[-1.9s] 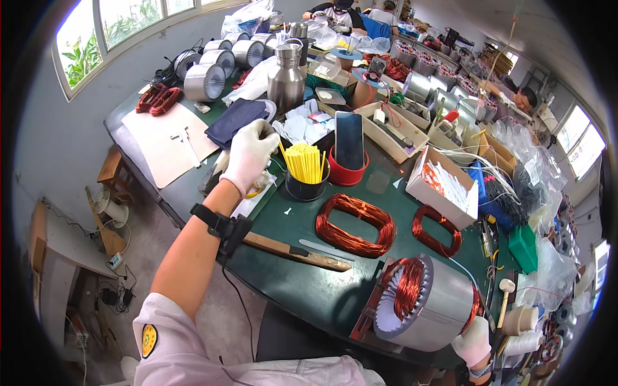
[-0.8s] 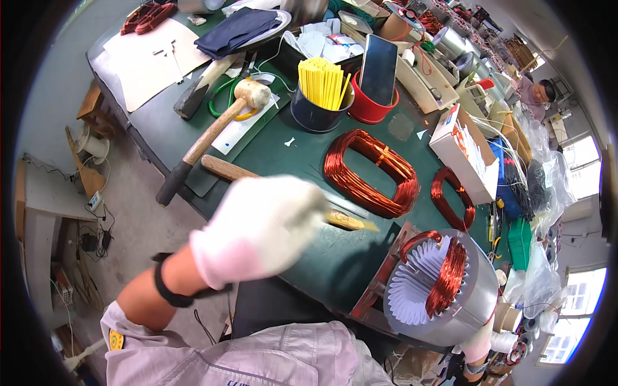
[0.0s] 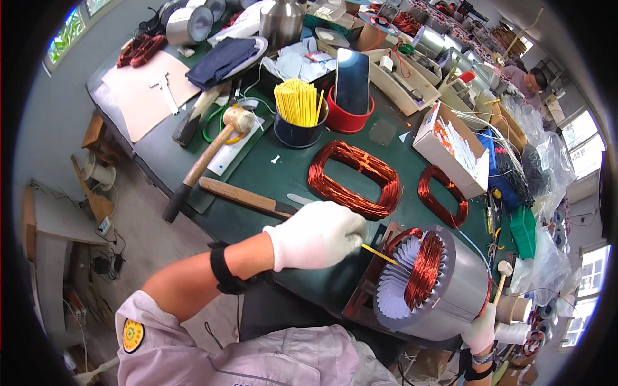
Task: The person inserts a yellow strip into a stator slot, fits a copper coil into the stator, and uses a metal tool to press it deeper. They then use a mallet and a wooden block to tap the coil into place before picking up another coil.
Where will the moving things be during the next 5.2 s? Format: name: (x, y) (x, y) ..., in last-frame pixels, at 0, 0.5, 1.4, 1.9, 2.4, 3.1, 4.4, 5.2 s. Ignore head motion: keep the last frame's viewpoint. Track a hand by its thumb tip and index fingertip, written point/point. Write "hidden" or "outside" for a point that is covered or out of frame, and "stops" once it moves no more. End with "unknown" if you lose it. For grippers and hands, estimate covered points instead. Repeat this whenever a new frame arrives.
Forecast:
yellow insulating strip: (380, 254) (389, 259) (394, 263) (397, 265) (397, 265) hidden hidden hidden
long metal pressing rod: hidden hidden (447, 297) (529, 270) (551, 229) (551, 251) (472, 264) (472, 264)
flat gray blade tool: (302, 200) (302, 200) (302, 200) (344, 212) (374, 249) hidden hidden hidden
copper wire coil with orange tie: hidden hidden (465, 286) hidden hidden hidden (462, 279) (480, 290)
left hand: (355, 239)/(354, 238) (366, 247)/(365, 241) (358, 230)/(352, 224) (316, 202)/(313, 200) (352, 253)/(352, 242) (355, 271)/(371, 249) (298, 246)/(297, 233) (299, 237)/(308, 227)
right hand: (455, 312)/(463, 295) (453, 305)/(460, 305) (471, 319)/(478, 319) (522, 290)/(500, 292) (534, 246)/(512, 239) (530, 269)/(515, 257) (470, 279)/(475, 276) (486, 286)/(488, 280)

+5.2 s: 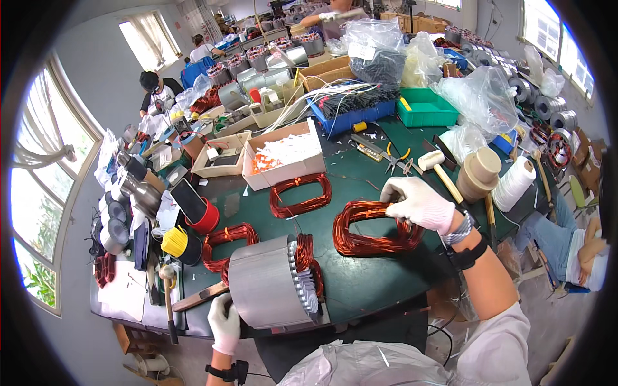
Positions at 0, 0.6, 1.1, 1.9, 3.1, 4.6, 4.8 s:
copper wire coil with orange tie: (377, 226) (375, 228) (378, 228) (392, 211) (396, 219) (382, 218) (388, 208)
left hand: (233, 305)/(232, 297) (194, 273)/(197, 260) (230, 300)/(230, 292) (236, 305)/(235, 298) (241, 306)/(236, 299) (294, 241)/(284, 172) (365, 226)/(362, 179)
right hand: (390, 212)/(387, 206) (391, 208)/(388, 204) (387, 212)/(388, 206) (399, 195)/(400, 191) (400, 210)/(406, 213) (398, 204)/(397, 196) (400, 202)/(397, 195)

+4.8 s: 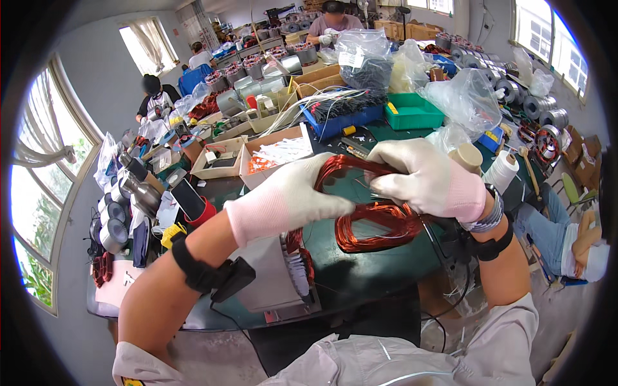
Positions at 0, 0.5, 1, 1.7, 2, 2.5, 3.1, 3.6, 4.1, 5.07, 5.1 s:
copper wire coil with orange tie: (365, 188) (384, 176) (361, 168) (347, 154) (359, 189) (359, 190) (354, 195) (353, 188) (346, 205) (339, 197) (344, 201)
left hand: (347, 207)/(345, 169) (368, 166)/(359, 172) (341, 129)/(339, 142) (323, 119)/(319, 129) (354, 182)/(348, 180) (341, 180)/(332, 177) (322, 179)/(322, 190) (322, 160)/(318, 175) (306, 187)/(317, 195) (281, 174)/(299, 189) (284, 179)/(301, 194)
right hand: (375, 183)/(375, 179) (401, 164)/(396, 150) (373, 234)/(375, 217) (402, 212)/(423, 178) (382, 173)/(383, 150) (391, 177)/(379, 175) (384, 179)/(379, 178) (385, 164)/(375, 172) (376, 184)/(369, 186) (323, 262)/(314, 230) (322, 261)/(311, 229)

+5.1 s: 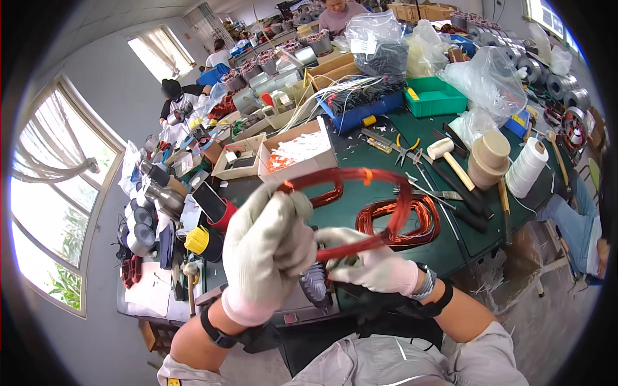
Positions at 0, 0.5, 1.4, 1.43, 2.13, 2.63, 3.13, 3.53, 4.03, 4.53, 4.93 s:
copper wire coil with orange tie: (348, 212) (347, 285) (341, 279) (340, 279) (333, 280) (334, 276) (340, 271) (339, 263) (338, 260) (342, 249) (349, 259)
left hand: (277, 193)/(300, 205) (275, 303)/(302, 303) (283, 303)/(300, 297) (281, 303)/(298, 297) (277, 307)/(292, 298) (275, 301)/(293, 303) (309, 281)/(308, 277) (314, 256)/(317, 242) (307, 248)/(307, 238) (308, 250)/(315, 233) (317, 252)/(320, 236)
right hand: (337, 266)/(325, 232) (341, 266)/(333, 254) (337, 287)/(331, 274) (338, 287)/(332, 274) (362, 278)/(355, 276) (333, 267)/(328, 257) (400, 262)/(400, 233) (355, 261)/(344, 237) (350, 255)/(345, 237) (317, 272)/(318, 254) (331, 252)/(332, 242)

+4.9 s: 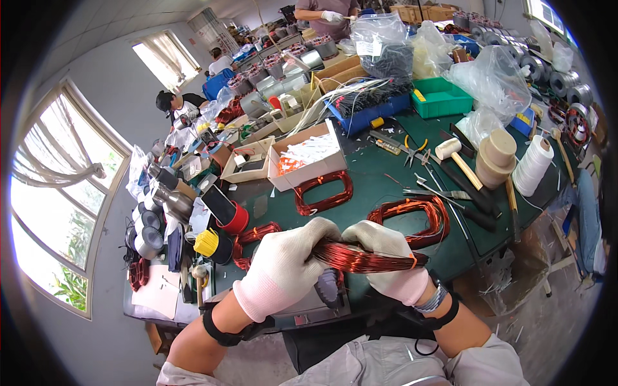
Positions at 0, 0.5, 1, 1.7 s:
copper wire coil with orange tie: (362, 259) (355, 250) (356, 248) (352, 234)
left hand: (330, 252)/(333, 236) (325, 253)/(331, 233) (326, 255)/(334, 236) (319, 256)/(315, 248)
right hand: (344, 253)/(344, 243) (325, 264)/(315, 257) (327, 272)/(315, 271) (335, 275)/(360, 209)

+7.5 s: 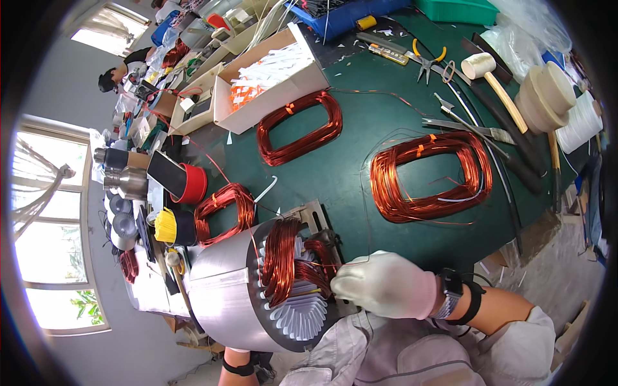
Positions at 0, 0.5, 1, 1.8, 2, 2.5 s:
copper wire coil with orange tie: (315, 270) (316, 264) (320, 247) (382, 223) (327, 286) (394, 223)
steel motor stator: (259, 287) (259, 287) (265, 276) (291, 272) (262, 296) (303, 269)
left hand: (265, 275)/(262, 261) (267, 269)/(264, 255) (261, 276)/(255, 262) (263, 270)/(258, 256) (262, 271)/(253, 257) (270, 262)/(256, 256)
right hand: (347, 297)/(341, 290) (337, 297)/(318, 244) (330, 290)/(311, 273) (367, 245)/(339, 230) unknown

